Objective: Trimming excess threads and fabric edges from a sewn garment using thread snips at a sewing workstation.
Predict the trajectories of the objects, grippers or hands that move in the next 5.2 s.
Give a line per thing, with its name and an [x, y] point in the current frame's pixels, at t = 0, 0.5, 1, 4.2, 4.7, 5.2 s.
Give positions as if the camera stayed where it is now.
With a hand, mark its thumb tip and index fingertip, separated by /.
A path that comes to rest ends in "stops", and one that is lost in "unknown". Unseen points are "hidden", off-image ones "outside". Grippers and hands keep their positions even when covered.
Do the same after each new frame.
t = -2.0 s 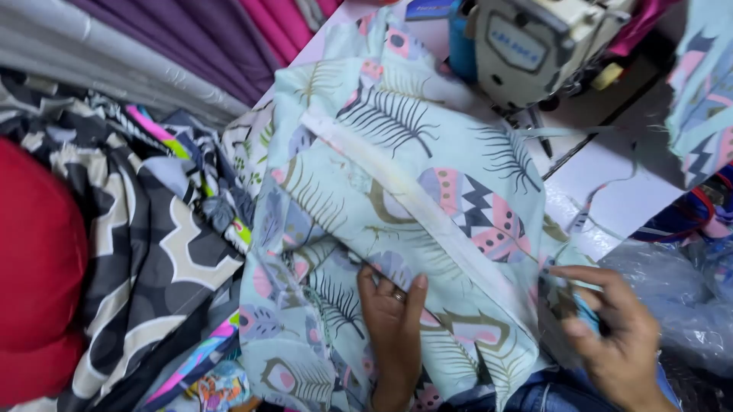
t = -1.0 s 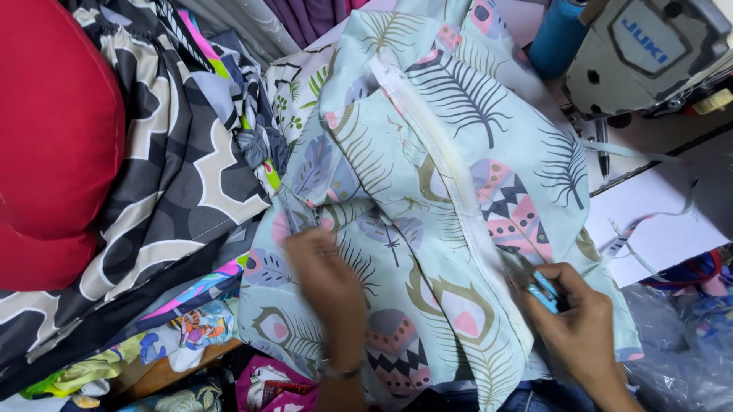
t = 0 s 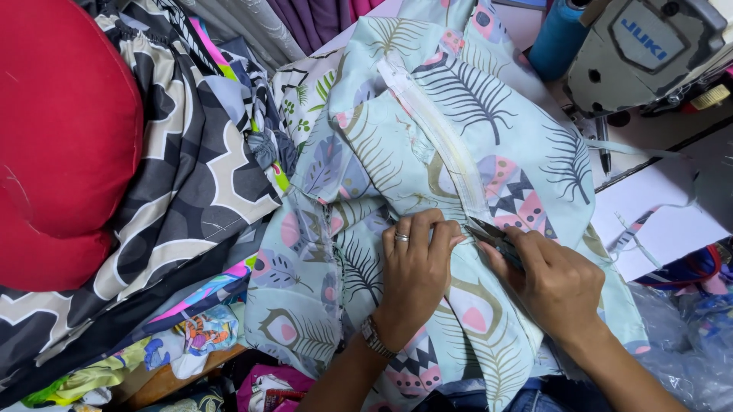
blue-handled thread snips: [499, 240] [496, 238] [644, 194] [670, 232] hidden hidden
mint feather-print zippered fabric cover: [456, 204] [456, 204] [462, 205] outside [436, 257] [430, 274]
left hand: [461, 226]/[453, 232] [463, 230]/[456, 232] [519, 341]/[525, 279] outside [186, 333]/[197, 294] [391, 393]/[405, 399]
right hand: [480, 247]/[510, 231] [484, 239]/[508, 236] [619, 191]/[661, 185] unknown

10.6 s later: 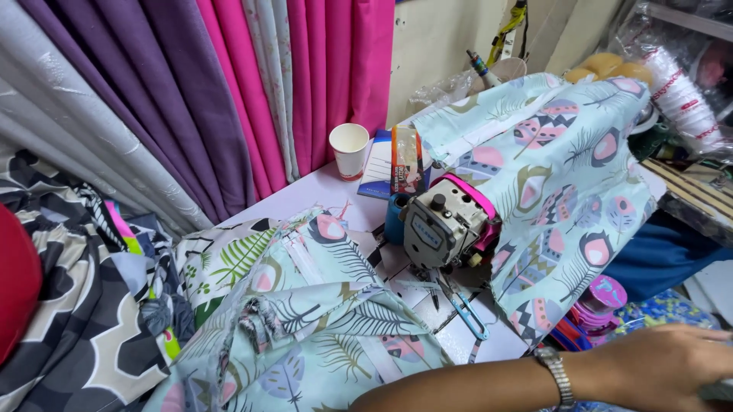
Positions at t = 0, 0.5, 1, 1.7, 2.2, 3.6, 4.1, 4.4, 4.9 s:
blue-handled thread snips: [464, 311] [464, 311] [464, 311] [464, 311] [464, 311] [621, 218] [615, 209] [620, 215] [615, 209]
mint feather-print zippered fabric cover: [722, 395] [674, 330] [607, 171] [615, 182] [593, 203] [589, 176] [584, 181] stops
left hand: [698, 400]/[730, 360] [643, 347]/[653, 324] [465, 102]/[461, 106] [591, 152]/[591, 25] [582, 148]/[573, 120] [581, 185]/[571, 144] stops

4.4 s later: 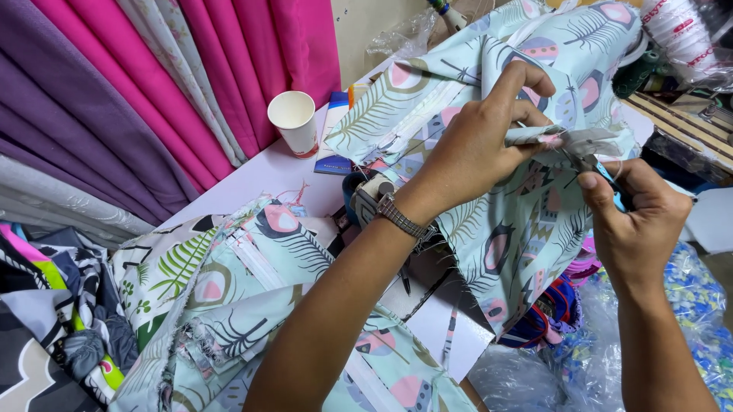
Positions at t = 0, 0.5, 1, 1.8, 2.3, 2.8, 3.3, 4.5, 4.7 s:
blue-handled thread snips: [605, 179] [599, 172] [591, 167] [585, 168] [657, 173] [691, 10] hidden outside [709, 60]
mint feather-print zippered fabric cover: [561, 149] [557, 147] [544, 146] [541, 139] [547, 139] [579, 119] [546, 129] [676, 55] [668, 47]
left hand: [562, 147]/[543, 101] [559, 149]/[543, 107] [556, 150]/[542, 108] [556, 156]/[543, 112] [541, 155]/[549, 97] [555, 260]/[558, 208] [508, 95]/[502, 87] [610, 37]/[597, 16] [605, 37]/[617, 8]
right hand: [588, 171]/[593, 180] [591, 169]/[597, 195] [593, 167]/[599, 193] [592, 167]/[592, 200] [676, 180]/[643, 199] [665, 18]/[668, 44] [574, 3]/[598, 12] outside [666, 68]/[699, 87]

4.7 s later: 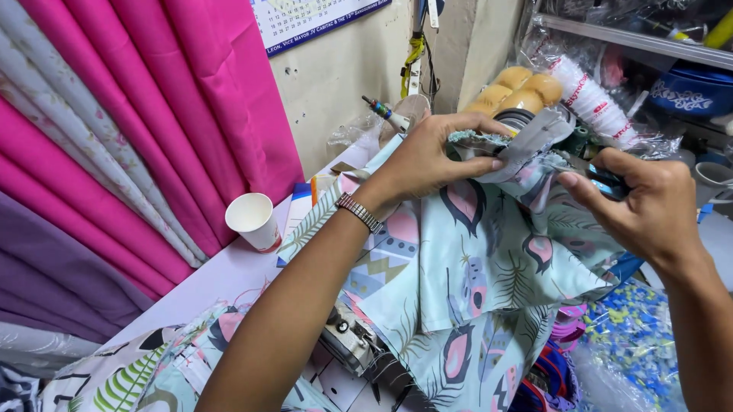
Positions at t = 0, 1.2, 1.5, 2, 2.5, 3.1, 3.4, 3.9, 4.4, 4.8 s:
blue-handled thread snips: [598, 177] [565, 175] [560, 179] [586, 171] [606, 170] [580, 196] [576, 204] [579, 205] stops
mint feather-print zippered fabric cover: [504, 240] [464, 240] [458, 240] [462, 240] [481, 235] [493, 235] [485, 236] [471, 234] [463, 237] [460, 238]
left hand: [502, 165]/[508, 141] [498, 180]/[506, 163] [500, 183]/[508, 175] [495, 178]/[502, 162] [530, 158]/[528, 152] [519, 152]/[491, 177] [515, 154]/[466, 172] [510, 157]/[463, 172] stops
right hand: [569, 177]/[602, 191] [529, 178]/[530, 170] [528, 190]/[536, 177] [573, 160]/[583, 195] [589, 168]/[600, 193] [545, 200]/[591, 206] [537, 209]/[587, 208] [540, 209]/[597, 210] [543, 211]/[598, 212] [543, 219]/[593, 216]

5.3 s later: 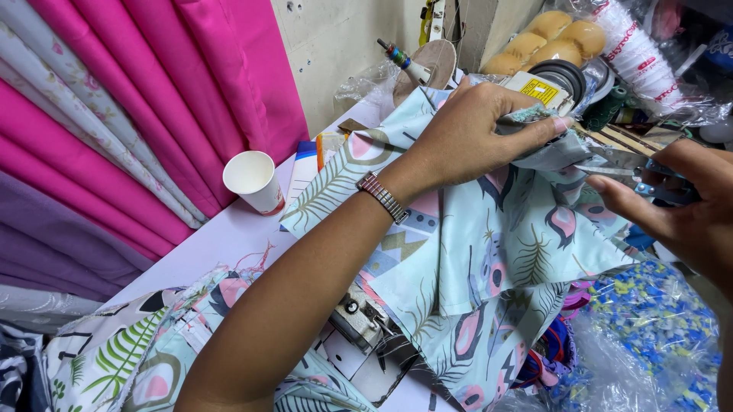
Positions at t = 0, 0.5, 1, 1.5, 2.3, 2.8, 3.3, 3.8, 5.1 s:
blue-handled thread snips: [639, 180] [633, 186] [625, 185] [616, 178] [621, 172] [615, 175] [658, 181] [689, 132] [652, 113]
mint feather-print zippered fabric cover: [520, 224] [517, 226] [518, 228] [517, 228] [516, 228] [515, 228] [553, 236] [559, 233] [536, 227]
left hand: [566, 121]/[495, 128] [569, 130]/[518, 151] [568, 130]/[513, 147] [566, 125]/[499, 136] [567, 128]/[498, 137] [570, 135]/[500, 138] [583, 134]/[536, 155] [580, 135]/[565, 141] [591, 128]/[548, 151]
right hand: [595, 189]/[659, 190] [589, 207]/[660, 192] [579, 193]/[651, 199] [570, 175]/[617, 191] [578, 168]/[626, 195] [571, 172]/[617, 194] [628, 174]/[641, 202] [638, 115]/[629, 112] [609, 107]/[617, 117]

